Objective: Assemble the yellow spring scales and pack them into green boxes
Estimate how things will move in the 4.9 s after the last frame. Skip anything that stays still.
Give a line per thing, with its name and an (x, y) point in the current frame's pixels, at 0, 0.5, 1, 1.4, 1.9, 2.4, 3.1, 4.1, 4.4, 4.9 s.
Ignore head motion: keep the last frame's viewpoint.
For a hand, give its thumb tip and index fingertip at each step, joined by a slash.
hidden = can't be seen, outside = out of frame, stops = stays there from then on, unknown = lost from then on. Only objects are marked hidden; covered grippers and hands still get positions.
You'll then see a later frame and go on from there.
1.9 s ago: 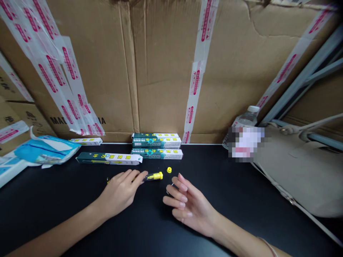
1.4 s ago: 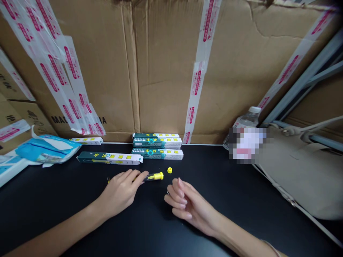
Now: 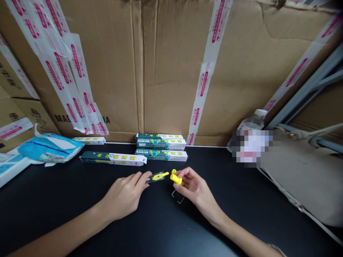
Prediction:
clear plastic scale tube: (152, 178) (148, 175) (146, 173) (145, 172) (151, 183) (148, 179) (147, 178) (148, 193) (150, 194) (156, 185)
yellow scale rod with spring and hook: (155, 178) (152, 173) (150, 171) (150, 170) (156, 182) (154, 178) (152, 176) (153, 194) (153, 195) (148, 187)
large yellow cap: (176, 179) (179, 176) (161, 190) (151, 177) stops
small yellow cap: (174, 171) (174, 171) (174, 171) (174, 171) (174, 171) (174, 171) (174, 171) (168, 180) stops
left hand: (145, 183)/(151, 175) (144, 179)/(149, 173) (142, 178)/(147, 170) (142, 177)/(146, 169) (147, 187)/(153, 177) (146, 183)/(151, 175) (145, 182)/(150, 175) (147, 190)/(155, 180) (149, 191)/(153, 183) (152, 193)/(151, 178)
right hand: (174, 185)/(180, 179) (178, 179)/(173, 174) (162, 194)/(157, 185) (160, 196)/(162, 193) (168, 184)/(167, 176) (177, 174)/(176, 178) (176, 181)/(171, 179) (173, 181)/(165, 180) (167, 203)/(164, 190) (178, 184)/(173, 180)

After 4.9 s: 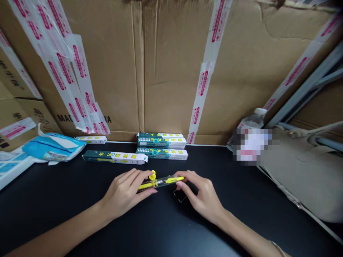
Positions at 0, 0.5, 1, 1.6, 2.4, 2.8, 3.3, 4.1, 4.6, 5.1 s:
clear plastic scale tube: (158, 183) (155, 162) (153, 161) (148, 163) (149, 168) (153, 176) (149, 179) (146, 169) (130, 163) (115, 155)
yellow scale rod with spring and hook: (150, 184) (149, 170) (152, 174) (152, 180) (156, 187) (156, 187) (153, 188) (151, 181) (152, 191) (166, 183)
left hand: (154, 190)/(153, 175) (146, 176)/(149, 186) (156, 181)/(159, 179) (157, 184)/(162, 181) (162, 185)/(164, 182) (165, 192)/(164, 188) (165, 191)/(160, 192) (163, 181)/(156, 183) (153, 178)/(151, 179) (134, 161)/(134, 165)
right hand: (179, 181)/(174, 178) (178, 184)/(173, 175) (161, 197)/(163, 203) (157, 194)/(150, 184) (161, 198)/(152, 201) (162, 201)/(152, 209) (159, 200)/(153, 214) (155, 204)/(153, 217) (157, 206)/(150, 198) (170, 195)/(169, 197)

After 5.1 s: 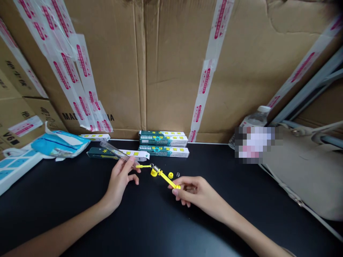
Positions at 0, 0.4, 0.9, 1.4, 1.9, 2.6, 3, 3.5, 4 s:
clear plastic scale tube: (118, 152) (128, 147) (155, 140) (163, 144) (162, 142) (168, 147) (174, 147) (192, 159) (192, 159)
yellow scale rod with spring and hook: (167, 179) (185, 160) (211, 143) (199, 149) (180, 166) (160, 205) (156, 207) stops
left hand: (137, 158)/(136, 162) (140, 161)/(140, 155) (161, 155)/(159, 151) (163, 156)/(158, 150) (160, 152)/(158, 146) (168, 157)/(165, 154) (173, 158)/(172, 154) (163, 157)/(172, 136) (168, 154)/(175, 136)
right hand: (171, 190)/(170, 193) (186, 168)/(180, 166) (211, 152)/(204, 149) (199, 160)/(194, 155) (182, 178)/(179, 175) (172, 211)/(164, 206) (168, 213)/(160, 209) stops

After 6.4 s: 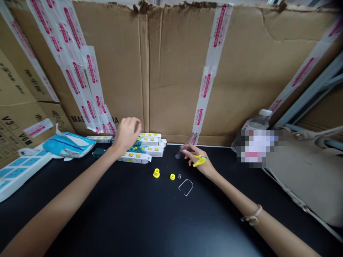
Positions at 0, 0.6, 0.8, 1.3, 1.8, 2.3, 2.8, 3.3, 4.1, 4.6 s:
clear plastic scale tube: (185, 146) (182, 144) (180, 144) (178, 144) (179, 145) (183, 143) (180, 146) (181, 152) (180, 142) (180, 144)
yellow scale rod with spring and hook: (199, 158) (191, 160) (190, 161) (188, 161) (189, 158) (194, 160) stops
stack of green and white boxes: (140, 143) (142, 144) (148, 144) stops
left hand: (142, 126)/(141, 122) (127, 134)/(126, 134) (131, 136)/(130, 137) (135, 135)/(134, 135) (134, 132)/(134, 131) (144, 138)/(139, 125) (150, 150)/(151, 137) (158, 137)/(163, 139) (176, 158)/(175, 152) (163, 161)/(163, 160)
right hand: (184, 150)/(181, 148) (179, 150)/(178, 149) (178, 152)/(178, 148) (176, 151)/(175, 148) (175, 148)/(175, 146) (181, 151)/(180, 147) (180, 153)/(178, 149) (186, 153)/(184, 150) (175, 156)/(173, 153) (180, 153)/(179, 151)

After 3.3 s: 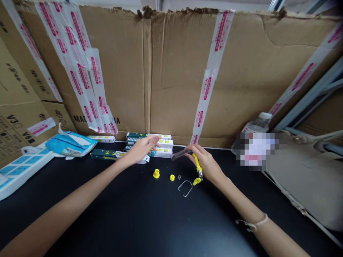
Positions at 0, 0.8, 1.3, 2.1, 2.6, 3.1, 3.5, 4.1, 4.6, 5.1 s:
clear plastic scale tube: (181, 153) (180, 144) (181, 145) stops
yellow scale rod with spring and hook: (197, 163) (198, 163) (196, 162) (192, 162) (188, 170) (173, 165) (170, 163) (168, 166) (163, 173) (153, 167)
left hand: (159, 138)/(163, 140) (177, 159)/(175, 153) (163, 161)/(163, 161) (158, 178)/(161, 167) (162, 182)/(165, 171) (151, 165)/(151, 174) (144, 154)/(144, 160) (156, 167)/(152, 159) (162, 178)/(161, 171) (156, 168)/(155, 166)
right hand: (186, 154)/(184, 151) (176, 157)/(174, 154) (180, 154)/(180, 152) (178, 154)/(177, 151) (183, 156)/(185, 154) (175, 169)/(179, 167) (184, 170)/(179, 163) (181, 170)/(178, 168) (181, 172)/(179, 170) (225, 146)/(229, 136)

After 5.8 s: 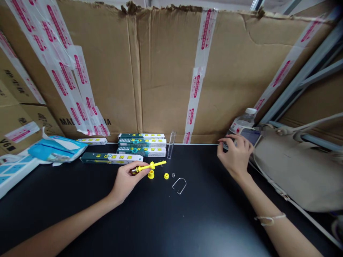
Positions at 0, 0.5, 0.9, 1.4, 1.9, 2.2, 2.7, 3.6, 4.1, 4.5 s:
yellow scale rod with spring and hook: (147, 167) (153, 175) (156, 179) (157, 177) (158, 173) (159, 174) (160, 177) (158, 175) (157, 179) (158, 181)
left hand: (149, 169)/(149, 168) (153, 175)/(155, 175) (154, 178)/(155, 176) (151, 175)/(151, 174) (148, 172)/(147, 165) (148, 173)/(149, 166) (156, 183)/(158, 172) (159, 185)/(160, 174) (151, 177)/(155, 178) (157, 182)/(154, 182)
right hand: (222, 144)/(219, 142) (163, 187)/(164, 165) (162, 187)/(160, 179) (165, 183)/(165, 177) (168, 179)/(170, 173) (166, 181)/(169, 176) (165, 183)/(165, 178) (170, 178)/(166, 171) (174, 175)/(173, 172) (172, 174)/(171, 171)

